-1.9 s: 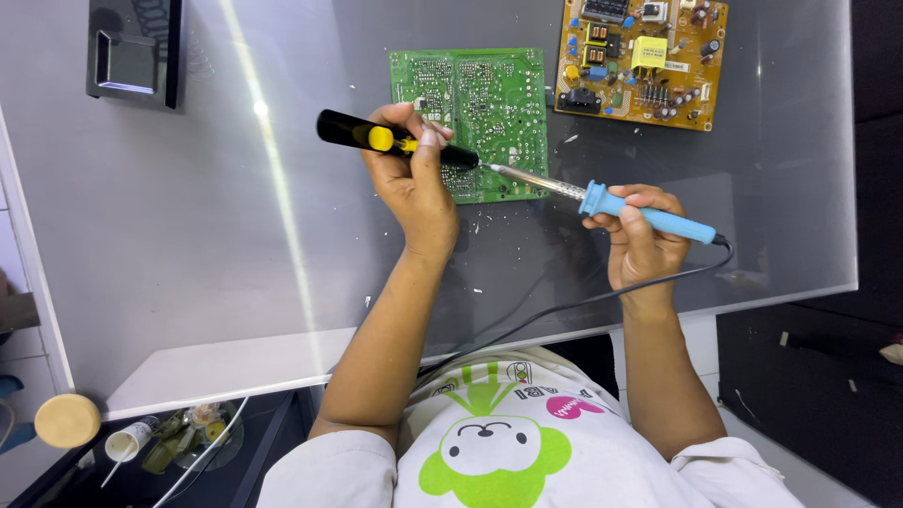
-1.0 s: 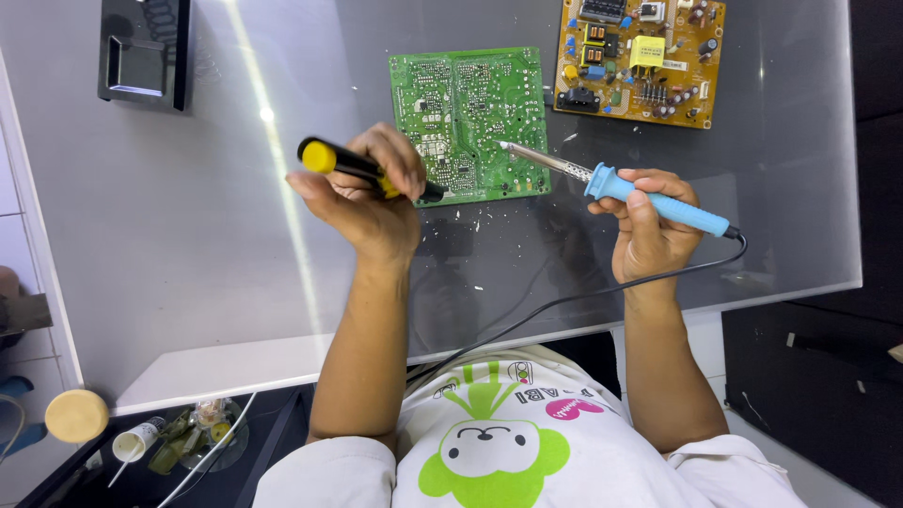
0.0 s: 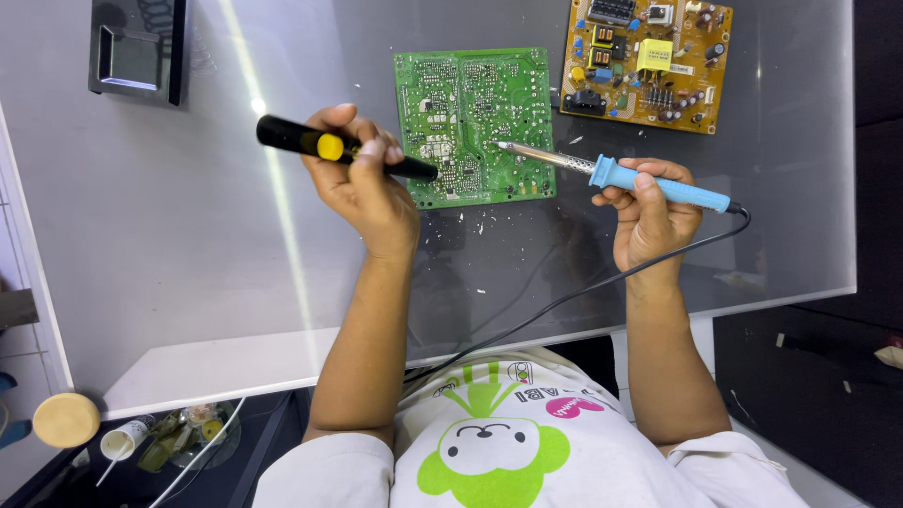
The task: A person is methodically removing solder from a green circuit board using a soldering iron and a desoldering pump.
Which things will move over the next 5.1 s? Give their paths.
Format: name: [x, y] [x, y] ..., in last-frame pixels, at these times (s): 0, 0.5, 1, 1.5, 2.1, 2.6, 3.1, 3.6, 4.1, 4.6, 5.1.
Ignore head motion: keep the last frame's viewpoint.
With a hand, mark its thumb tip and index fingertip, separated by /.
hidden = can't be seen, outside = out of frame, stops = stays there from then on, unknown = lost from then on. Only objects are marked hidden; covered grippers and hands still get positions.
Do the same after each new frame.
blue-handled soldering iron: [614, 174] [616, 153] [616, 144] [619, 150] [646, 168] [634, 169] [591, 162] [582, 158] stops
black and yellow desoldering pump: [353, 151] [344, 131] [391, 108] [413, 106] [427, 129] [358, 149] [344, 143] [354, 155] [358, 157] [335, 142] [369, 123]
left hand: [375, 137]/[341, 112] [353, 119]/[308, 84] [413, 96]/[370, 59] [433, 97]/[395, 58] [437, 121]/[451, 122] [327, 128]/[342, 95] [319, 131]/[340, 119] [376, 130]/[369, 128] [385, 135]/[372, 132] [348, 128]/[311, 96] [387, 109]/[349, 78]
right hand: [644, 176]/[645, 174] [642, 149]/[643, 146] [641, 141]/[644, 135] [644, 149]/[648, 143] [677, 170]/[680, 166] [668, 173]/[671, 167] [621, 162]/[625, 156] [611, 157]/[613, 151] [609, 158]/[611, 153] [603, 157]/[606, 153] [602, 165]/[610, 158]

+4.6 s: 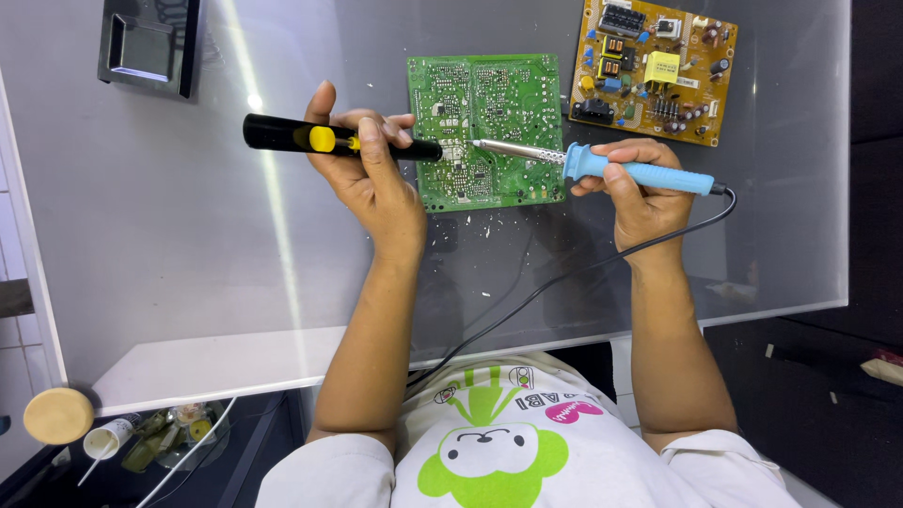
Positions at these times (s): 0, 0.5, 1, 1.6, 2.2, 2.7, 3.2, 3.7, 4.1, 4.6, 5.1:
blue-handled soldering iron: [587, 164] [587, 168] [614, 168] [595, 171] [590, 170] [534, 167] [527, 169] [532, 169] [584, 194] [594, 162] [587, 156]
black and yellow desoldering pump: [348, 141] [383, 123] [398, 125] [327, 161] [322, 157] [375, 170] [376, 175] [319, 171] [327, 155] [359, 158] [375, 163]
left hand: [363, 127]/[326, 94] [401, 110]/[364, 77] [423, 115]/[403, 83] [276, 153]/[331, 153] [257, 145]/[296, 137] [293, 147]/[324, 138] [294, 153]/[326, 145] [241, 169]/[279, 150] [337, 139]/[305, 119] [380, 141]/[341, 117] [400, 143]/[366, 118]
right hand: [611, 165]/[614, 161] [609, 173]/[617, 166] [641, 175]/[646, 168] [623, 174]/[626, 170] [620, 174]/[622, 168] [517, 216]/[521, 206] [512, 207]/[510, 207] [525, 214]/[523, 212] [621, 208]/[622, 195] [640, 157]/[627, 156] [635, 152]/[623, 149]

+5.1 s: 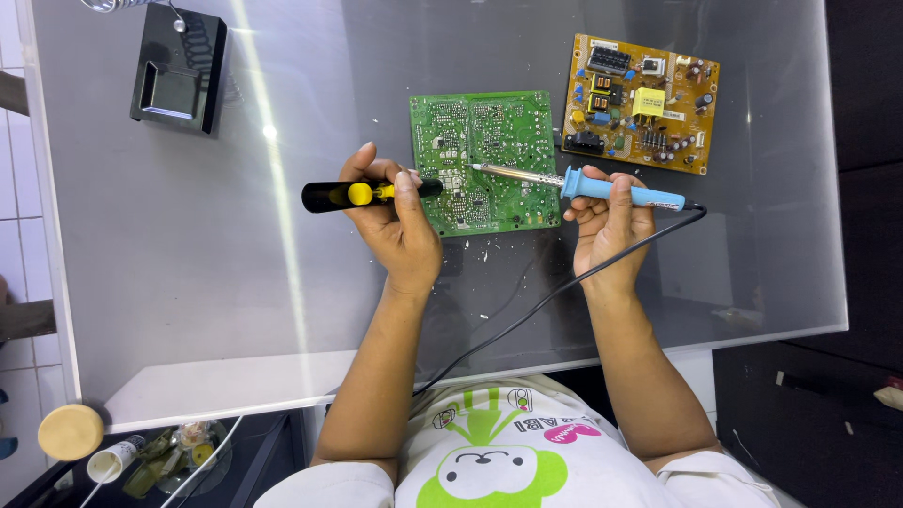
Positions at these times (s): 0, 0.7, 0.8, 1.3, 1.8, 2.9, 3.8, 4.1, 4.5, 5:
blue-handled soldering iron: [580, 185] [579, 186] [579, 187] [575, 191] [574, 196] [599, 200] [573, 202] [571, 202] [571, 200] [567, 209]
black and yellow desoldering pump: [378, 192] [380, 194] [380, 194] [364, 172] [383, 162] [398, 155] [329, 195] [339, 189] [345, 189] [354, 195]
left hand: [401, 174]/[370, 151] [403, 176]/[374, 152] [402, 176]/[373, 153] [384, 155]/[343, 131] [401, 146]/[359, 122] [421, 143]/[396, 115] [282, 182]/[288, 156] [304, 184]/[330, 167] [326, 179]/[343, 170] [373, 174]/[344, 167]
right hand: [625, 181]/[614, 178] [617, 182]/[616, 179] [615, 182]/[615, 181] [610, 188]/[612, 186] [605, 195]/[610, 192] [639, 212]/[637, 205] [608, 209]/[609, 204] [608, 209]/[608, 204] [608, 208]/[609, 203] [598, 219]/[603, 214]

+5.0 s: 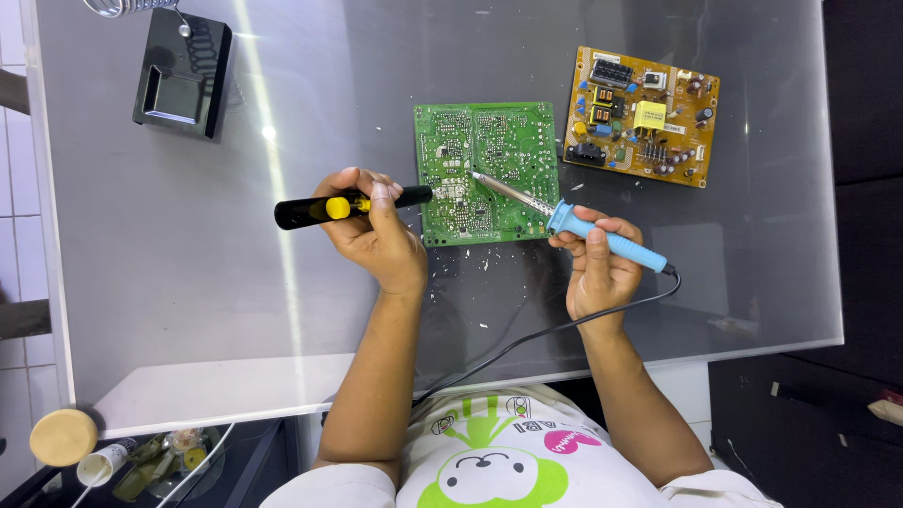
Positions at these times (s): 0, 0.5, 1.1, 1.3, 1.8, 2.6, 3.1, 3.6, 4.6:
blue-handled soldering iron: [569, 220] [562, 231] [563, 229] [569, 229] [584, 242] [569, 238] stops
black and yellow desoldering pump: [357, 205] [350, 189] [384, 167] [397, 162] [353, 206] [337, 212] [341, 193] [371, 175] [384, 171]
left hand: [377, 184]/[348, 177] [354, 170]/[314, 152] [397, 148]/[358, 128] [415, 145]/[380, 121] [249, 249]/[367, 220] [292, 202]/[310, 177] [311, 187]/[319, 162] [367, 163]/[357, 143] [393, 158]/[376, 138]
right hand: [600, 232]/[604, 226] [588, 246]/[594, 241] [590, 244]/[596, 238] [601, 244]/[604, 238] [618, 256]/[620, 251] [602, 251]/[606, 247] [600, 250]/[605, 247] [594, 249]/[599, 249] [589, 246]/[596, 248]

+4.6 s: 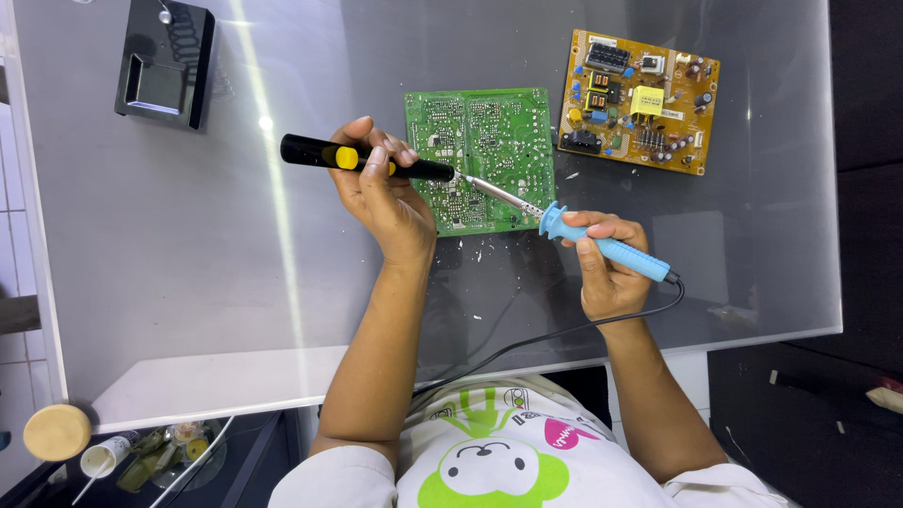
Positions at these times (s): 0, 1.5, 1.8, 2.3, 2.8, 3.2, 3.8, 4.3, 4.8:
blue-handled soldering iron: [562, 224] [603, 221] [593, 223] [594, 224] [584, 224] [575, 221] [581, 217] [572, 226] [571, 224]
black and yellow desoldering pump: [372, 161] [368, 176] [334, 211] [327, 202] [343, 196] [348, 201] [357, 194] stops
left hand: [380, 148]/[363, 127] [379, 167]/[381, 146] [262, 200]/[344, 203] [283, 184]/[280, 153] [357, 180]/[313, 165] [369, 182]/[324, 170] [378, 175]/[325, 153] stops
right hand: [583, 236]/[591, 238] [642, 237]/[644, 231] [631, 236]/[633, 230] [631, 236]/[633, 230] [625, 231]/[623, 226] [611, 233]/[612, 226] [614, 235]/[618, 228] [611, 234]/[611, 230] [611, 231]/[609, 228]

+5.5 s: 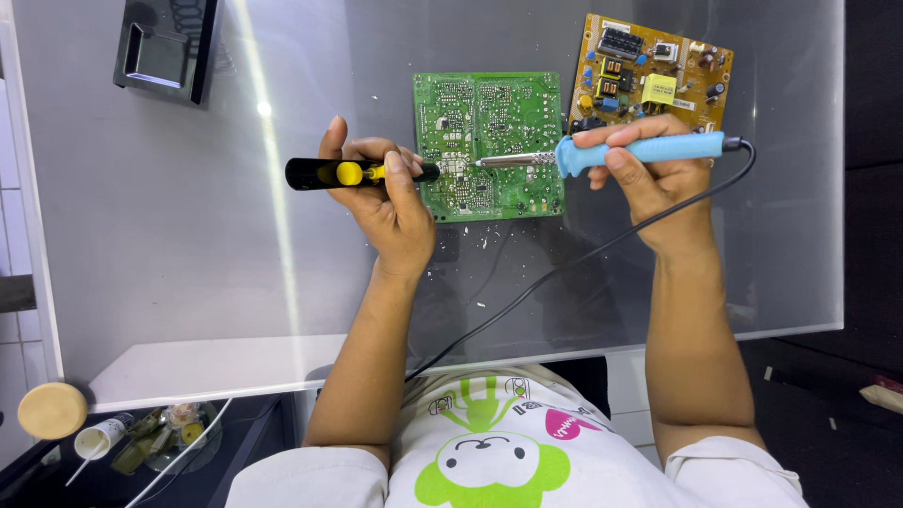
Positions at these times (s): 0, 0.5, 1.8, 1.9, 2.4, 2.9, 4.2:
blue-handled soldering iron: [586, 157] [587, 142] [614, 173] [605, 175] [600, 139] [621, 187] [614, 187]
black and yellow desoldering pump: [368, 172] [367, 172] [328, 151] [320, 155] [416, 177] [392, 146] [389, 123]
green circuit board: [488, 145] [488, 145] [488, 145] [488, 145] [509, 134] [512, 127] [512, 127]
left hand: [391, 156]/[338, 126] [388, 157]/[331, 127] [342, 133]/[297, 103] [314, 134]/[286, 106] [419, 157]/[396, 135] [409, 127]/[365, 99] [416, 134]/[398, 92]
right hand: [608, 147]/[610, 144] [615, 122]/[615, 121] [666, 182]/[653, 175] [652, 187]/[640, 182] [648, 152]/[633, 144] [677, 187]/[663, 185] [664, 187]/[652, 186]

